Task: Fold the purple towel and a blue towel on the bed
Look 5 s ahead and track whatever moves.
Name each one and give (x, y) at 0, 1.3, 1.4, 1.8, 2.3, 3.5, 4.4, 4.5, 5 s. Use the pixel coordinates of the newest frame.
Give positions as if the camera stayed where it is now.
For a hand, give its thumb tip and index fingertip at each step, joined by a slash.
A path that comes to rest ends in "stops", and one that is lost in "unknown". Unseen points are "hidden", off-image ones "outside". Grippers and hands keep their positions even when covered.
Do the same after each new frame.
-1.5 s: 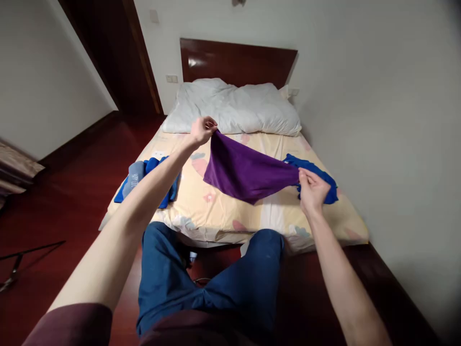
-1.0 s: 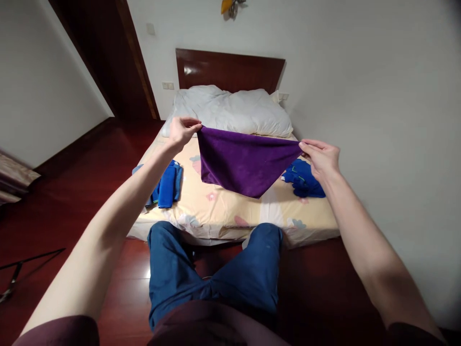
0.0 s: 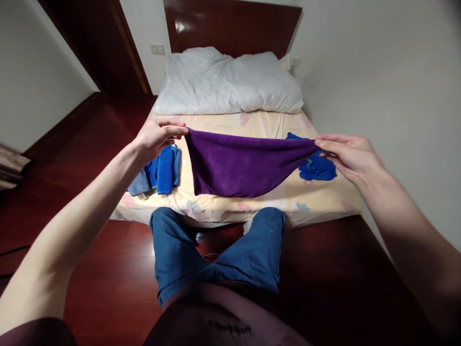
purple towel: (241, 164) (226, 179) stops
left hand: (185, 133)/(181, 127) (198, 196)/(197, 196) (197, 196)/(195, 197) (199, 197)/(195, 195) (195, 192)/(194, 191) (202, 159)/(199, 159) (200, 182)/(196, 180) (198, 182)/(196, 180) (219, 174)/(216, 167)
right hand: (311, 142)/(318, 139) (252, 199)/(256, 199) (253, 199)/(258, 200) (254, 200)/(257, 200) (253, 198)/(257, 199) (255, 196)/(256, 199) (254, 195)/(254, 198) (254, 196)/(255, 198) (234, 175)/(236, 166)

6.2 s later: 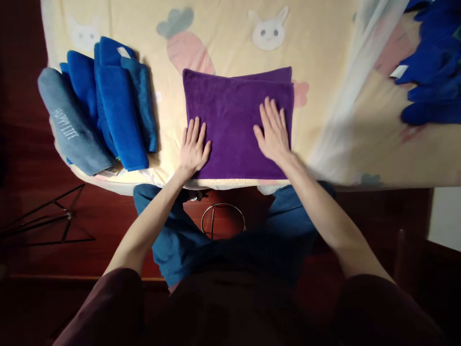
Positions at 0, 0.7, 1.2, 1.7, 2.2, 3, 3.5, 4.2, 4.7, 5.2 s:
purple towel: (238, 126) (238, 126) (238, 126) (235, 129) (233, 130) (234, 131) stops
left hand: (212, 142)/(207, 122) (181, 215)/(189, 204) (171, 194)/(175, 187) (187, 182)/(191, 174) (182, 182)/(189, 176) (183, 179)/(186, 176) (181, 177)/(183, 176) (184, 173)/(184, 174) (198, 195)/(200, 180) (192, 185)/(195, 167)
right hand: (256, 127)/(260, 104) (291, 190)/(286, 178) (291, 191)/(287, 184) (287, 185)/(281, 178) (288, 182)/(279, 177) (288, 181)/(282, 174) (287, 178)/(287, 179) (287, 175)/(286, 175) (284, 192)/(280, 175) (276, 186)/(269, 170)

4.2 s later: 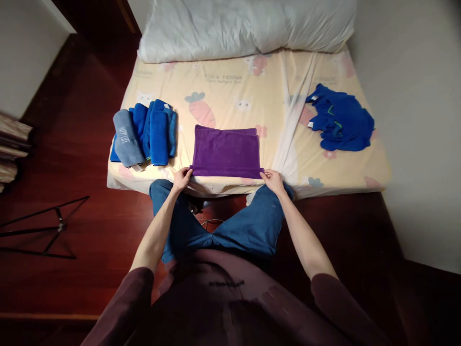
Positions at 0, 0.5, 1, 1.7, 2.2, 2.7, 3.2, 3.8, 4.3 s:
left hand: (192, 170)/(191, 172) (201, 182)/(203, 172) (196, 178)/(200, 167) (195, 173)/(202, 166) (187, 182)/(197, 175) (189, 173)/(190, 174) (189, 171)/(188, 176) (190, 169)/(189, 173) (195, 181)/(198, 170)
right hand: (260, 173)/(261, 175) (258, 180)/(254, 169) (254, 179)/(249, 170) (255, 177)/(249, 167) (259, 183)/(251, 175) (258, 175)/(258, 173) (260, 172)/(259, 175) (258, 172)/(258, 175) (258, 179)/(254, 170)

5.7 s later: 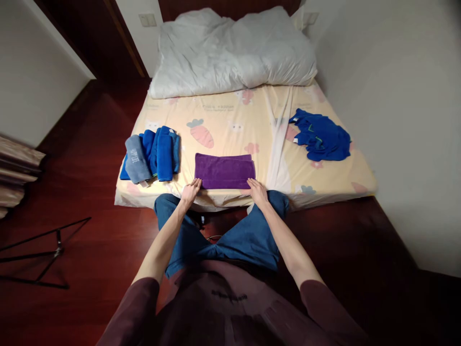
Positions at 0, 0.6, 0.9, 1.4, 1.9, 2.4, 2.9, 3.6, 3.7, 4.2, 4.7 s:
purple towel: (225, 172) (223, 177) (223, 176) (223, 179) (223, 180) (223, 179) (223, 180) (223, 178) (223, 180) (223, 183) (223, 177)
left hand: (195, 187)/(203, 180) (190, 194)/(199, 186) (189, 194)/(198, 185) (192, 188)/(192, 185) (192, 188)/(191, 184) (193, 187)/(191, 183) (200, 196)/(204, 186) (198, 190)/(204, 182) (196, 191)/(204, 183) (193, 194)/(203, 186) (195, 177)/(194, 173)
right hand: (253, 188)/(245, 181) (256, 194)/(246, 188) (255, 193)/(247, 187) (252, 187)/(253, 184) (252, 186)/(253, 182) (253, 185)/(255, 180) (247, 193)/(242, 184) (249, 188)/(243, 181) (251, 190)/(244, 182) (252, 193)/(244, 185) (250, 179)/(253, 175)

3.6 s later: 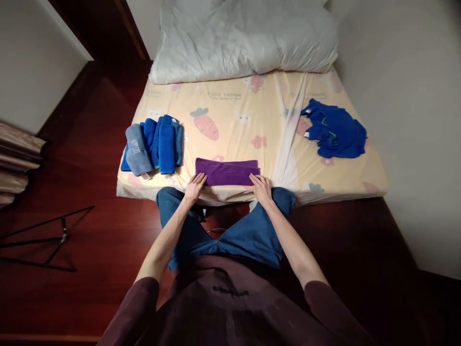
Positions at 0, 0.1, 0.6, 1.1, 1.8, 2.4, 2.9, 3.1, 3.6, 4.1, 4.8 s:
purple towel: (228, 173) (228, 175) (227, 178) (228, 172) (230, 171) (230, 170) (229, 172) (230, 172) (222, 162) (183, 130) (176, 137)
left hand: (201, 185)/(208, 176) (199, 186)/(207, 178) (196, 188)/(206, 180) (199, 172)/(197, 166) (214, 178)/(217, 169) (220, 178)/(223, 168) (209, 172)/(207, 175) (208, 167)/(205, 170) (203, 147)/(202, 148) (175, 112)/(177, 104) (166, 119)/(167, 111)
right hand: (254, 185)/(248, 176) (256, 186)/(249, 178) (257, 190)/(249, 181) (256, 175)/(258, 171) (246, 177)/(246, 167) (243, 180)/(242, 169) (256, 175)/(252, 168) (254, 175)/(250, 167) (248, 175)/(247, 171) (194, 166)/(196, 162) (184, 170)/(187, 166)

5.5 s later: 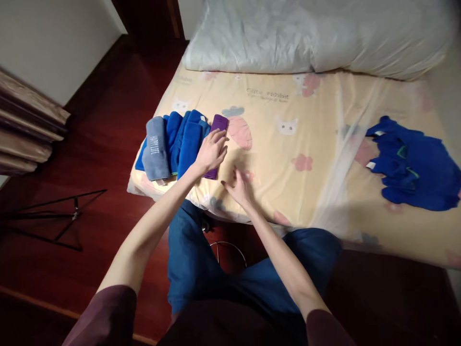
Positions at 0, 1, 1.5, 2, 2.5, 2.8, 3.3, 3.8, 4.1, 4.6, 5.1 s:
blue towel: (418, 166) (418, 166) (414, 158) (447, 159) (295, 214) (287, 215) (282, 224) (250, 240) (236, 220) (292, 189) (316, 234)
left hand: (231, 148)/(231, 139) (233, 174)/(245, 156) unknown
right hand: (222, 181)/(233, 165) (316, 181)/(315, 175) (400, 181)/(402, 177) (446, 190)/(429, 185) (240, 246)/(234, 242) (238, 264)/(234, 256) (242, 260)/(236, 248) (274, 212)/(266, 210) (345, 207)/(333, 199) outside outside

